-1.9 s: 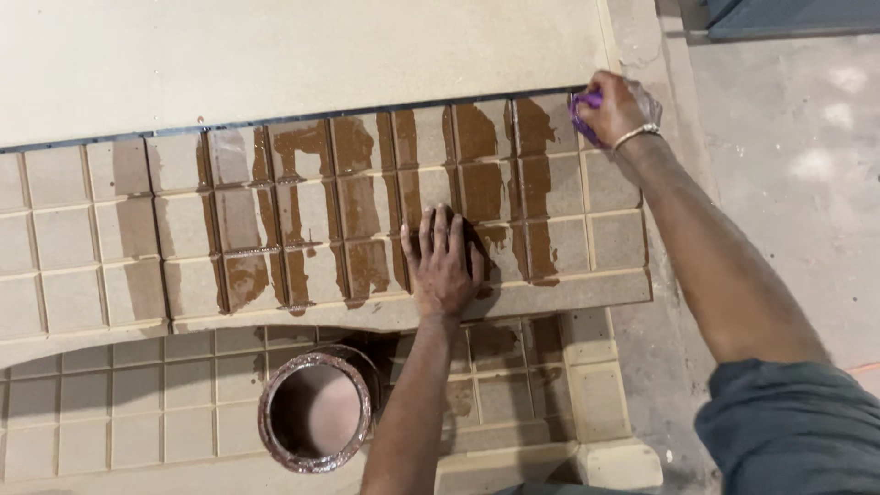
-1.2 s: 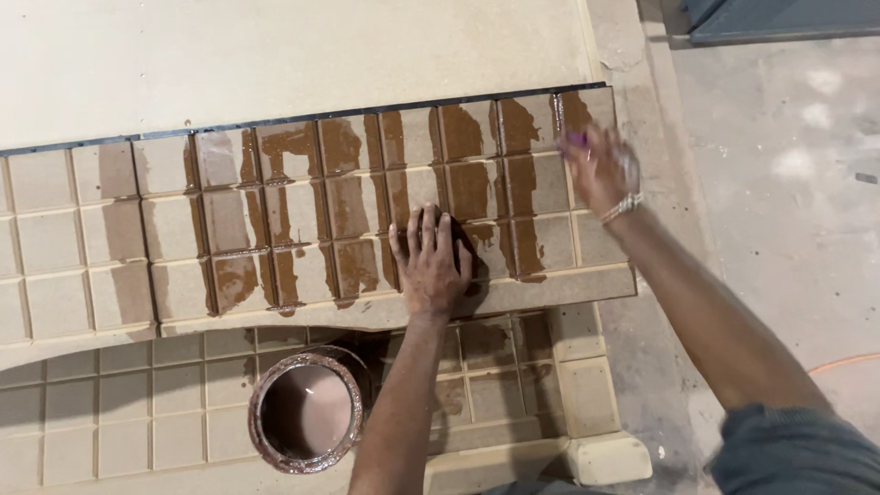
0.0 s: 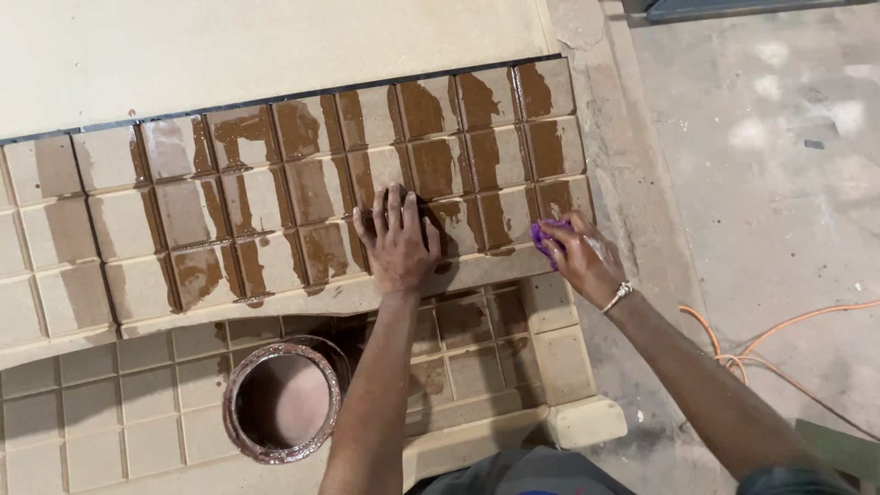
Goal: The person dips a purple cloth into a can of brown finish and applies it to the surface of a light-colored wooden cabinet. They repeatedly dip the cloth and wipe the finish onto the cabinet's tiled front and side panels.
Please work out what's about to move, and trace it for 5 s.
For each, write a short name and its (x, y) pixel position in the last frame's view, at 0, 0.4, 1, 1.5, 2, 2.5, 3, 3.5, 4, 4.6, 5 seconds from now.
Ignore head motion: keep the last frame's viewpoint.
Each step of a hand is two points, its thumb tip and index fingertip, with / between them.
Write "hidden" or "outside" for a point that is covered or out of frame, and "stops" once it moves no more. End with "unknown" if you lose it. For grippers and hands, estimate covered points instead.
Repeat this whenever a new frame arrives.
purple cloth: (547, 237) (550, 226) (482, 248) (581, 230) (604, 232) (522, 248) (599, 228) (339, 280) (506, 257) (197, 309) (426, 285)
left hand: (426, 223)/(408, 194) (425, 221)/(409, 192) (423, 219)/(410, 194) (419, 219)/(410, 199) (420, 218)/(410, 198) (418, 219)/(408, 200) (419, 218)/(413, 203) (272, 260)/(268, 246) (183, 313)/(171, 297) (114, 365)/(93, 345) (125, 360)/(89, 337)
right hand: (545, 238)/(542, 223) (546, 239)/(544, 222) (505, 270)/(485, 255) (603, 249)/(578, 215) (613, 240)/(598, 221) (526, 248)/(513, 242) (595, 242)/(592, 216) (355, 300)/(342, 270) (511, 282)/(502, 246) (249, 323)/(184, 316) (437, 312)/(411, 280)

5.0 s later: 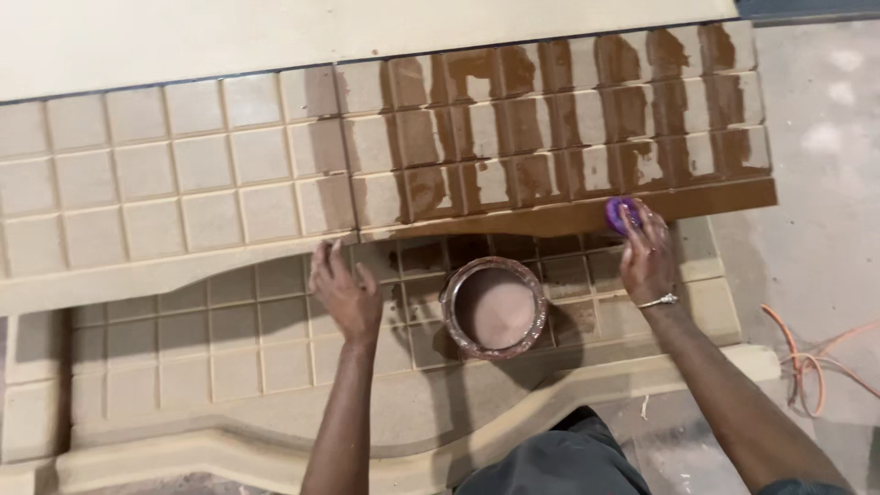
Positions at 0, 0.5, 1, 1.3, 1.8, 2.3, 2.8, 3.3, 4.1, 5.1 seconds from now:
purple cloth: (622, 214) (381, 234) (570, 251) (521, 291) (500, 310) (562, 292) (428, 150) (388, 112) (407, 116) (624, 87)
left hand: (358, 266)/(336, 240) (336, 277)/(302, 249) (374, 262)/(338, 226) (373, 263)/(337, 226) (380, 271)/(336, 227) (337, 204)/(323, 186) (335, 174)/(316, 152) (342, 174)/(322, 152) (338, 175)/(317, 157) (351, 173)/(325, 157)
right hand: (627, 240)/(610, 209) (422, 250)/(375, 238) (583, 243)/(563, 233) (528, 281)/(511, 276) (510, 302)/(485, 285) (578, 280)/(560, 277) (430, 148)/(426, 131) (394, 126)/(381, 105) (420, 127)/(419, 108) (610, 93)/(617, 87)

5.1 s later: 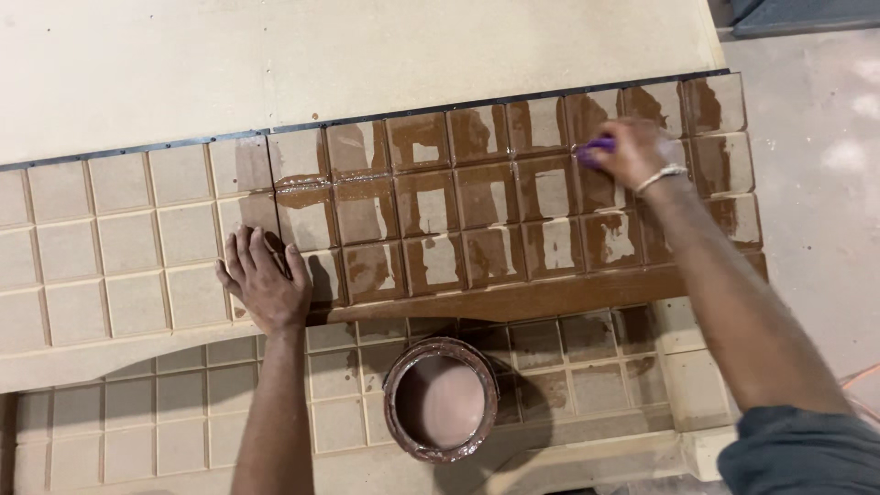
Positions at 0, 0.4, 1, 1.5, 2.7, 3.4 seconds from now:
purple cloth: (593, 151) (541, 157) (586, 148) (687, 138) (687, 138) (761, 125)
left hand: (290, 249)/(260, 232) (502, 228)/(490, 191) (523, 220)/(505, 186) stops
right hand: (575, 159)/(586, 151) (547, 161)/(552, 148) (600, 152)/(604, 135) (667, 160)/(664, 134) (708, 154)/(694, 135) (762, 143)/(741, 132)

